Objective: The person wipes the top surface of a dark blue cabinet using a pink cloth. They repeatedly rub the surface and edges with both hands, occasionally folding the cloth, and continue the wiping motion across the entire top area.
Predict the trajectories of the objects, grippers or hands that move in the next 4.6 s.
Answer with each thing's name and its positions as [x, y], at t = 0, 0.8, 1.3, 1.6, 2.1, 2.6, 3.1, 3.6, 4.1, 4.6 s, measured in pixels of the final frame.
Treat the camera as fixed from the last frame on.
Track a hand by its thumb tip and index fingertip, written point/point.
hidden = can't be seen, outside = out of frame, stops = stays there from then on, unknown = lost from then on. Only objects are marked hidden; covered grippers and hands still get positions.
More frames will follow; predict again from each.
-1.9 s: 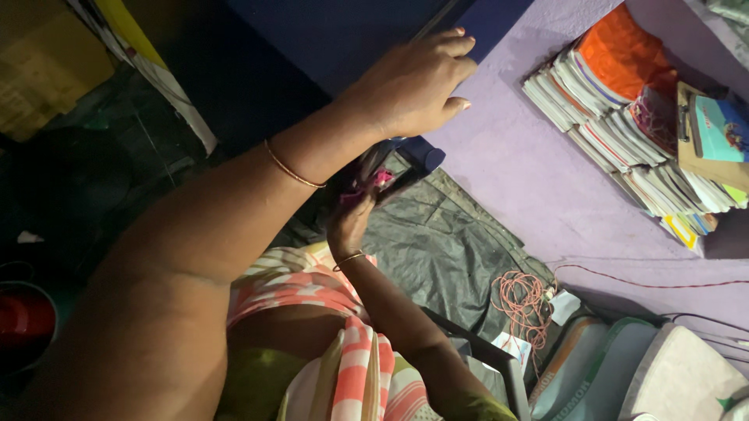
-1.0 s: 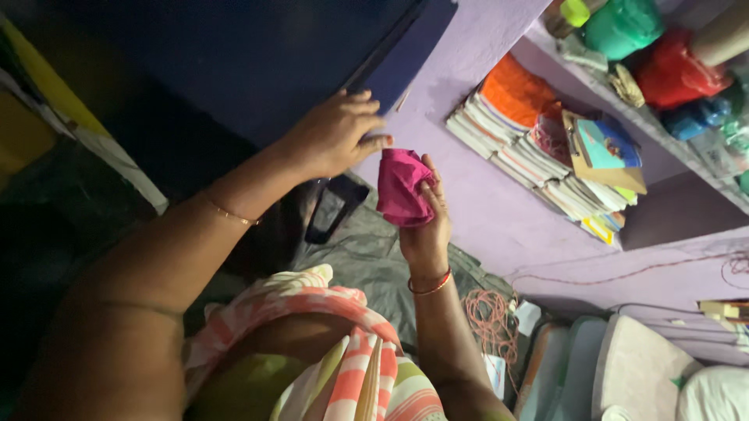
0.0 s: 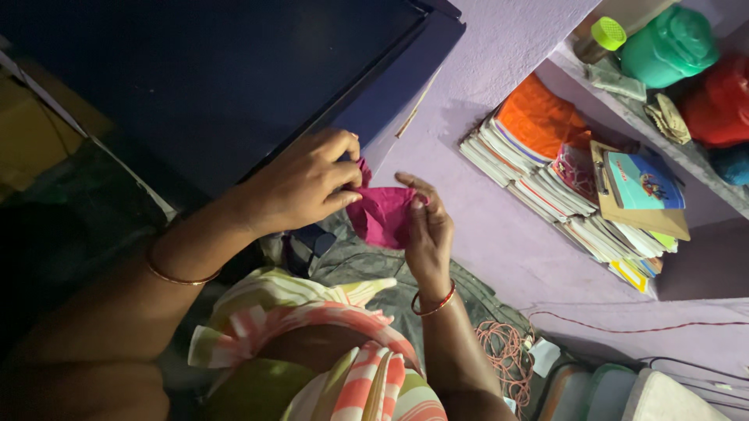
pink cloth: [382, 213] [410, 210] [427, 204] [448, 200] [431, 170] [436, 201] [426, 220] [410, 204] [398, 188] [356, 174]
left hand: [359, 202]/[348, 190] [352, 206]/[358, 166] [406, 231]/[422, 152] [446, 225]/[437, 209] [450, 148]/[454, 148] [448, 185]/[464, 152] [431, 192]/[451, 152] [420, 180]/[444, 157] [420, 159]/[415, 147] [439, 112]/[420, 108]
right hand: [416, 199]/[403, 193] [458, 169]/[444, 168] [459, 162]/[442, 160] [526, 148]/[495, 132] [430, 205]/[425, 182] [450, 184]/[453, 176] [438, 180]/[449, 178] [443, 178]/[445, 170] [409, 198]/[441, 174] [339, 191]/[359, 159]

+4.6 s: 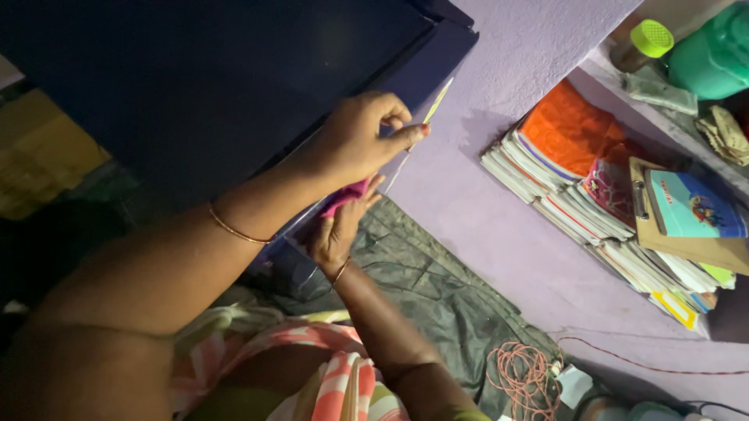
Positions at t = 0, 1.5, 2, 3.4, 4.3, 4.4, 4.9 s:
pink cloth: [346, 195] [439, 110] [420, 150] [353, 220] [437, 135] [418, 163] [372, 235]
left hand: [428, 134]/[408, 127] [453, 131]/[437, 102] [453, 134]/[440, 105] [472, 121]/[450, 100] [444, 192]/[441, 140] [453, 178]/[448, 134] [466, 169]/[457, 135]
right hand: [327, 214]/[349, 179] [458, 92]/[465, 81] [424, 147]/[423, 137] [377, 198]/[378, 187] [386, 165]/[419, 144] [404, 168]/[424, 150] [405, 226]/[386, 221]

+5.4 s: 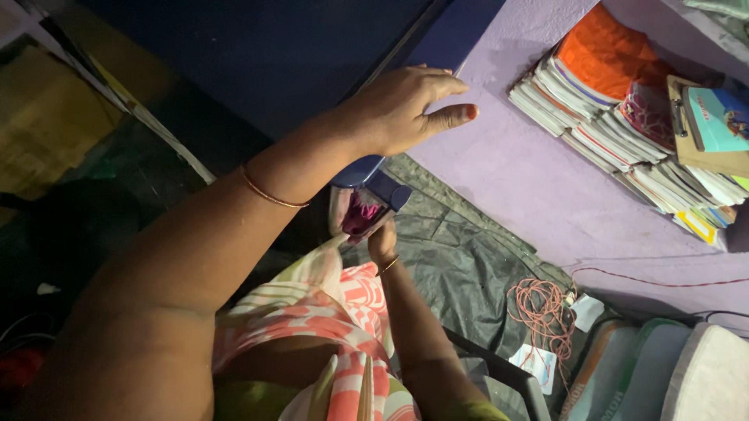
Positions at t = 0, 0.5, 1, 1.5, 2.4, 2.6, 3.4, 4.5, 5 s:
pink cloth: [362, 218] [389, 225] [352, 212] [359, 244] [396, 163] [401, 144] [437, 89] [425, 100] [387, 183]
left hand: [472, 121]/[460, 88] [472, 105]/[461, 84] [471, 101]/[458, 86] [469, 108]/[456, 83] [422, 152]/[433, 97] [418, 160]/[423, 107] [400, 176]/[399, 130] [421, 157]/[431, 94] [442, 142]/[455, 88]
right hand: [387, 206]/[374, 198] [383, 228]/[386, 228] [328, 233]/[321, 212] [372, 260]/[374, 249] [399, 161]/[399, 146] [395, 158]/[403, 142] [449, 100]/[435, 84] [399, 107]/[428, 86] [396, 179]/[376, 174]

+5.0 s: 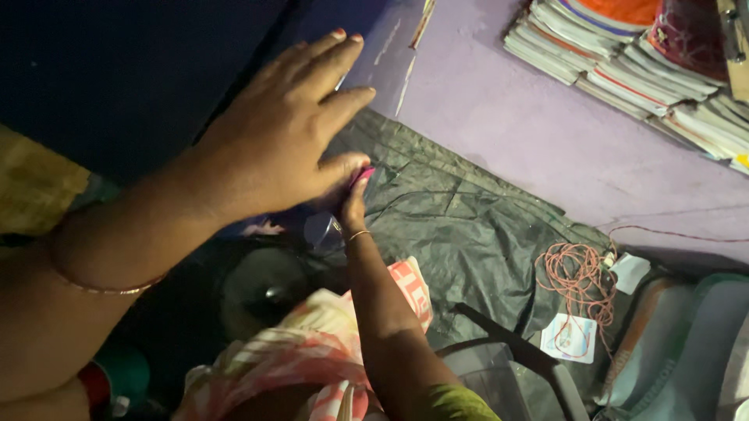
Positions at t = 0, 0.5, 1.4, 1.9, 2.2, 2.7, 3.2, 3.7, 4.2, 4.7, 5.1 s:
pink cloth: [362, 178] hidden hidden [329, 247] [332, 245] [253, 242] [323, 274] [425, 206] [276, 94] outside outside
left hand: [361, 162]/[363, 86] [382, 190]/[392, 135] [410, 181]/[405, 130] [414, 182]/[409, 140] [422, 189]/[410, 146] [439, 195]/[415, 149] [438, 201]/[410, 149] [401, 236]/[414, 143] [238, 125]/[226, 44] [197, 127]/[213, 52] [172, 102]/[202, 40]
right hand: [369, 174]/[350, 168] [338, 157]/[353, 126] [368, 179]/[354, 158] [354, 226]/[345, 223] [334, 220]/[320, 219] [291, 242]/[285, 236] [330, 246]/[326, 243] [445, 205]/[444, 172] [281, 190]/[273, 119] outside outside

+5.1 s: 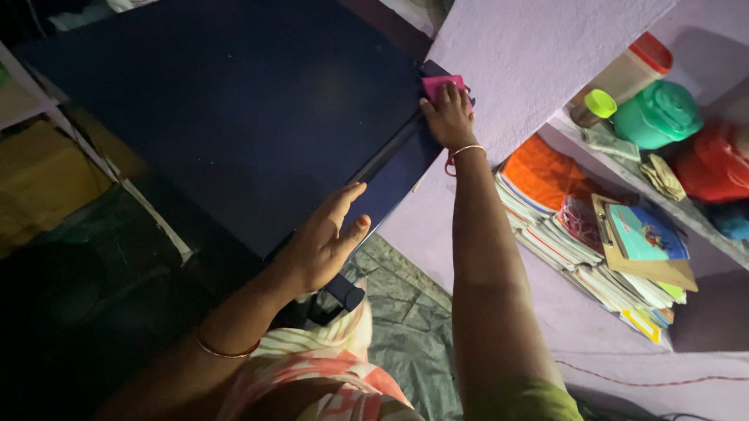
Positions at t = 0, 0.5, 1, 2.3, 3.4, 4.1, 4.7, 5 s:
pink cloth: [445, 91] [437, 100] [428, 173] [442, 104] [417, 110] [368, 116] stops
left hand: [365, 220]/[358, 185] [373, 206]/[364, 178] [425, 97]/[406, 126] [397, 113]/[382, 111] [382, 98]/[378, 105] [384, 136]/[373, 127] [367, 139]/[372, 117] [377, 138]/[376, 117]
right hand: [422, 103]/[442, 84] [415, 114]/[418, 97] [368, 184]/[383, 148] [418, 96]/[429, 91] [374, 121]/[371, 109] [411, 112]/[422, 94] [401, 115]/[405, 100] [404, 113]/[408, 100]

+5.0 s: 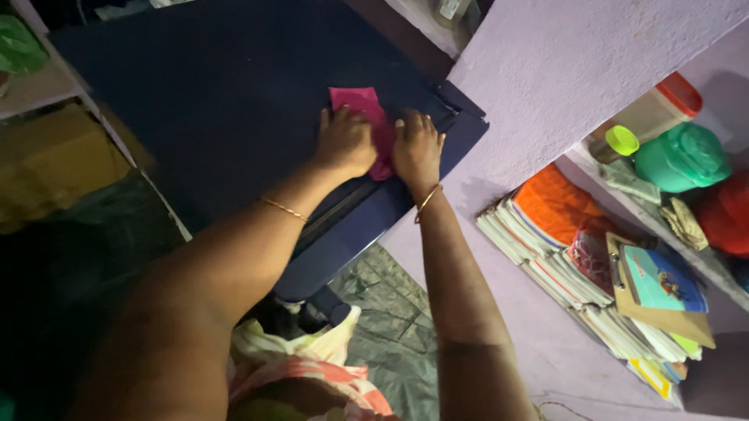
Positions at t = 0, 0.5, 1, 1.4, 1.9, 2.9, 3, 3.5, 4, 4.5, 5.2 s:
pink cloth: [365, 124] [382, 101] [415, 85] [381, 55] [319, 13] [301, 2] [297, 0] [272, 6] [252, 20] [211, 35] [261, 90]
left hand: [370, 145]/[372, 124] [380, 147]/[393, 106] [419, 116]/[428, 89] [393, 71]/[393, 54] [333, 23]/[329, 2] [315, 7]/outside [313, 8]/outside [299, 20]/outside [281, 36]/[259, 7] [242, 46]/[215, 16] [289, 112]/[274, 78]
right hand: [400, 123]/[406, 111] [406, 120]/[424, 101] [411, 131]/[428, 113] [414, 135]/[426, 120] [413, 131]/[425, 118] [412, 128]/[423, 115] [412, 125]/[422, 114] [419, 119]/[426, 109] [331, 115]/[337, 81] [303, 103]/[316, 70] [337, 63]/[341, 49]

